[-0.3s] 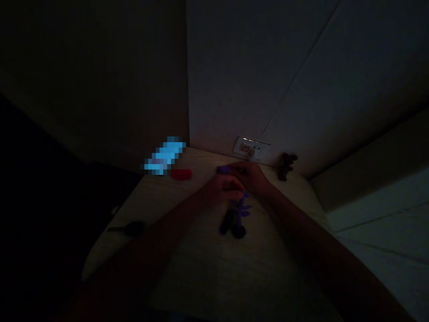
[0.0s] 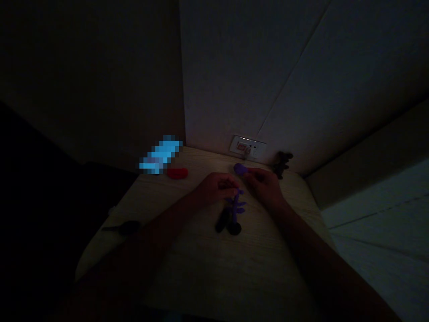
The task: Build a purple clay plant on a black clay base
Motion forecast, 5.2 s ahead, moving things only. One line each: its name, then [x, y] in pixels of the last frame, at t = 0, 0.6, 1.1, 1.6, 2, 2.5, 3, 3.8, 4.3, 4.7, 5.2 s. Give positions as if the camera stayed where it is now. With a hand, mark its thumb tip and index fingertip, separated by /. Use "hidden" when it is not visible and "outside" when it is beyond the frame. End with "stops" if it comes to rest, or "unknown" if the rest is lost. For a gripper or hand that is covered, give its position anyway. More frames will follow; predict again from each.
purple clay plant with black base: [235, 212] [233, 211] [234, 213] [235, 213] [236, 212] [236, 212] [235, 212] [226, 226] stops
lump of purple clay: [240, 169] [243, 172] [242, 174] [261, 169] [282, 248] [272, 283] hidden hidden hidden [231, 176] [224, 173]
left hand: [240, 195]/[238, 189] [233, 189]/[236, 189] [239, 192]/[238, 189] [241, 193]/[237, 190] [241, 193]/[237, 190] [240, 194]/[237, 189] [240, 194]/[237, 189] [234, 174]/[235, 183] [233, 175]/[234, 184] [227, 163]/[230, 168] [227, 166]/[227, 165]
right hand: [243, 174]/[242, 172] [245, 176]/[243, 176] [246, 178]/[244, 177] [264, 175]/[264, 174] [289, 253]/[272, 238] [271, 273]/[258, 285] [233, 230]/[241, 232] [230, 251]/[234, 251] [234, 247]/[242, 248] [235, 168]/[237, 172] [226, 176]/[228, 170]

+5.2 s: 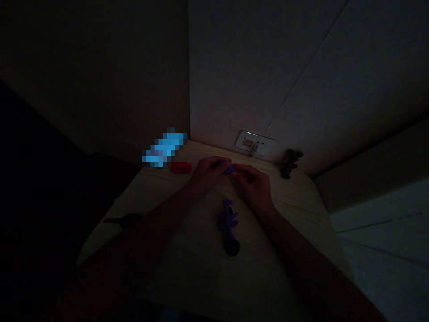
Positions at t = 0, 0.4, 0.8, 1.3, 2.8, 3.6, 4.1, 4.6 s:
lump of purple clay: [229, 169] [227, 169] [226, 167] [220, 168] [219, 165] [221, 167] stops
left hand: [232, 162]/[231, 161] [231, 164]/[231, 162] [234, 171]/[232, 163] [230, 172]/[229, 167] [229, 166]/[228, 164] [228, 172]/[230, 163] [231, 177]/[235, 164] [232, 173]/[234, 164]
right hand: [230, 173]/[232, 166] [230, 173]/[230, 170] [232, 172]/[232, 170] [229, 175]/[230, 175] [232, 169]/[236, 169] [234, 168]/[236, 166] [232, 169]/[232, 172] [234, 168]/[233, 169]

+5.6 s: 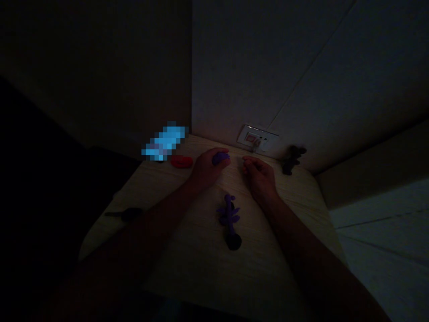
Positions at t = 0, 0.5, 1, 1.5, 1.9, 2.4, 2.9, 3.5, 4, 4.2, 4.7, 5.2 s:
lump of purple clay: [221, 158] [219, 158] [220, 158] [220, 158] [220, 158] [220, 158] [220, 158] [219, 157] [218, 155] [219, 156] [224, 161] [226, 167]
left hand: [228, 160]/[228, 152] [228, 161]/[228, 152] [227, 160]/[228, 153] [228, 161]/[228, 153] [228, 161]/[228, 153] [227, 161]/[228, 153] [228, 161]/[228, 153] [227, 159]/[227, 152] [226, 152]/[224, 156] [228, 155]/[225, 155] [228, 164]/[230, 157] [228, 172]/[234, 163]
right hand: [244, 159]/[243, 160] [241, 158]/[241, 164] [237, 162]/[241, 165] [239, 160]/[236, 166] [236, 165]/[239, 161] [246, 157]/[244, 161] [239, 167]/[246, 165] [245, 158]/[242, 159] [257, 153]/[256, 154] [253, 153]/[252, 159] [251, 154]/[248, 157] [249, 155]/[246, 159]

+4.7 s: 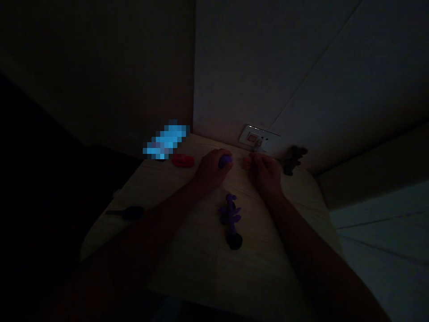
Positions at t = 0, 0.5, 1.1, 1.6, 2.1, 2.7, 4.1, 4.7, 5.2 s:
right hand: [253, 154]/[249, 157] [250, 155]/[247, 159] [250, 155]/[246, 160] [246, 159]/[250, 159] [241, 163]/[249, 163] [242, 162]/[248, 160] [242, 161]/[249, 162] [238, 164]/[240, 164] [242, 160]/[243, 159]

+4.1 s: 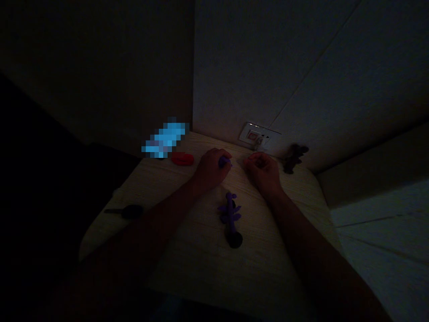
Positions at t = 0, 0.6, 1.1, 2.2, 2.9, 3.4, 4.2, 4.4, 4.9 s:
right hand: [242, 159]/[249, 160] [238, 163]/[241, 162] [242, 159]/[244, 157] [238, 163]/[242, 164] [241, 160]/[245, 158] [242, 160]/[249, 159] [250, 152]/[246, 161] [240, 161]/[250, 162] [242, 158]/[245, 163]

